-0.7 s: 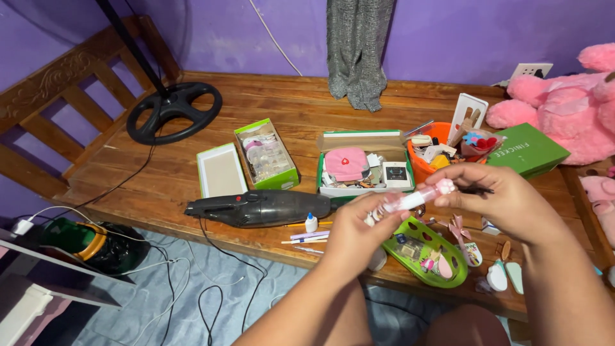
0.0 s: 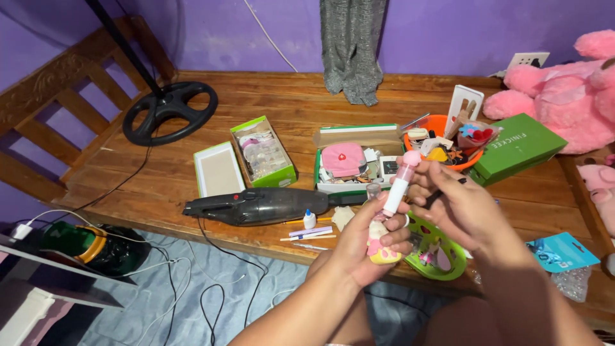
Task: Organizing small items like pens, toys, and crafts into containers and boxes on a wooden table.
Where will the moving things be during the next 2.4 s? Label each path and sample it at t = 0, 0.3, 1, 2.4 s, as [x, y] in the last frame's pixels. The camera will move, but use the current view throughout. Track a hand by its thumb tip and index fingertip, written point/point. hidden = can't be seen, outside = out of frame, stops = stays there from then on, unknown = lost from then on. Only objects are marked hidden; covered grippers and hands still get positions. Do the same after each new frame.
pink and white lip gloss tube: [399, 188] [415, 185] [413, 181] [404, 173]
pink and yellow keychain charm: [381, 246] [396, 249] [402, 237] [368, 206]
left hand: [380, 197]/[402, 210] [398, 195]/[423, 207] [406, 184]/[424, 196] [380, 170]/[386, 161]
right hand: [433, 161]/[402, 169] [443, 141]/[412, 147] [415, 161]/[403, 149] [415, 187]/[413, 170]

